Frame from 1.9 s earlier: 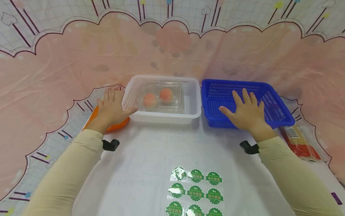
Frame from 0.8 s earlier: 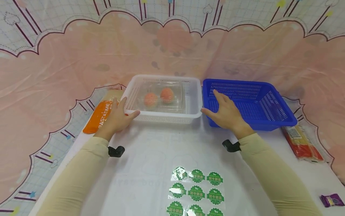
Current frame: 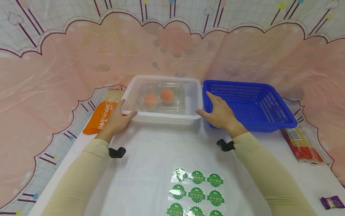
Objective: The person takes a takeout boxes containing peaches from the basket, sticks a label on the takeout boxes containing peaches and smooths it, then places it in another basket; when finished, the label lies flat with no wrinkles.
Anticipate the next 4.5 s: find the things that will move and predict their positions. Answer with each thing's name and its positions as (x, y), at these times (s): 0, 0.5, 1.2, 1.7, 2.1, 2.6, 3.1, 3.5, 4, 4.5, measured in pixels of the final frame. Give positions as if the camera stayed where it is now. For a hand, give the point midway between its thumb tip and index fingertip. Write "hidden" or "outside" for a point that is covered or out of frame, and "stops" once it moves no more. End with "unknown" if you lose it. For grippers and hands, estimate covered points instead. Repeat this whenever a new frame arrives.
right hand: (198, 101) (192, 101) (179, 99) (174, 98) (173, 95) (173, 95) (173, 96) (172, 96) stops

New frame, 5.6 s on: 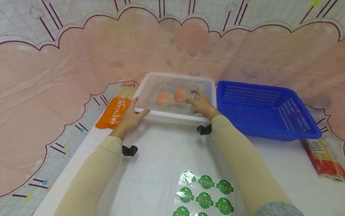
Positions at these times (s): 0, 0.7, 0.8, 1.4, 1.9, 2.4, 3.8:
clear plastic takeout box with two peaches: (174, 96) (174, 95) (173, 95) (175, 97) (177, 95) (179, 93) (196, 95)
right hand: (184, 95) (185, 95) (185, 95) (188, 92) (192, 89) (197, 86) (223, 93)

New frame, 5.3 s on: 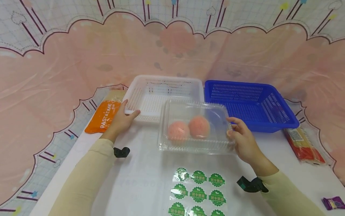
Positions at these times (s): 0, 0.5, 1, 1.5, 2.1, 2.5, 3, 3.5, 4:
clear plastic takeout box with two peaches: (196, 127) (198, 138) (200, 142) (202, 144) (206, 145) (207, 144) (207, 143) stops
right hand: (223, 125) (224, 136) (226, 140) (227, 143) (228, 144) (229, 143) (229, 141) (228, 139) (228, 138)

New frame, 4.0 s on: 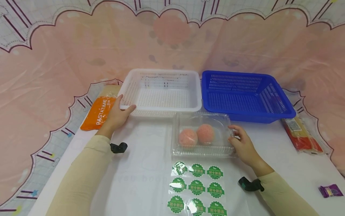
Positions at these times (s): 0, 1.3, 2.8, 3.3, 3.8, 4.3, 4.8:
right hand: (225, 132) (227, 132) (239, 158) (234, 162) (230, 166) (227, 170) (226, 172)

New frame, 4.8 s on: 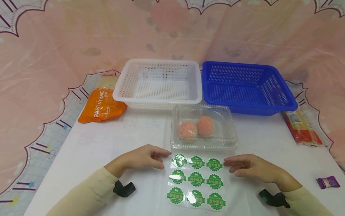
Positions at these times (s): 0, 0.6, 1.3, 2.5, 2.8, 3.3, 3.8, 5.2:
sheet of green round labels: (196, 179) (195, 178) (196, 178) (199, 178) (200, 176) (200, 168) (200, 162) (201, 155)
green round label sticker: (180, 160) (178, 160) (178, 160) (180, 160) (180, 159) (180, 154) (180, 149) (181, 145)
left hand: (163, 161) (166, 164) (166, 162) (167, 163) (168, 161) (170, 153) (174, 147) (176, 143)
right hand: (225, 166) (222, 166) (217, 166) (220, 164) (222, 162) (223, 158) (224, 155) (228, 143)

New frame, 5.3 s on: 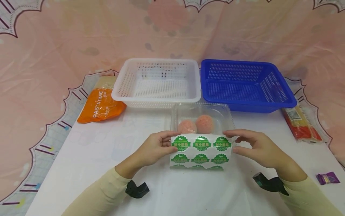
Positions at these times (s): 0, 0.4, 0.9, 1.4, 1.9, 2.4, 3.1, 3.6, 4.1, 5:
sheet of green round labels: (201, 153) (202, 154) (202, 154) (202, 154) (202, 155) (202, 155) (202, 154) (201, 154) (198, 154) (190, 149)
green round label sticker: (181, 143) (183, 144) (185, 144) (185, 145) (186, 146) (186, 146) (186, 145) (187, 144) (196, 135) (201, 130)
left hand: (175, 142) (177, 143) (179, 143) (180, 143) (180, 144) (181, 144) (180, 144) (179, 144) (175, 141) (167, 139)
right hand: (225, 140) (210, 144) (195, 146) (192, 146) (190, 149) (189, 149) (189, 149) (192, 147) (201, 138) (206, 133)

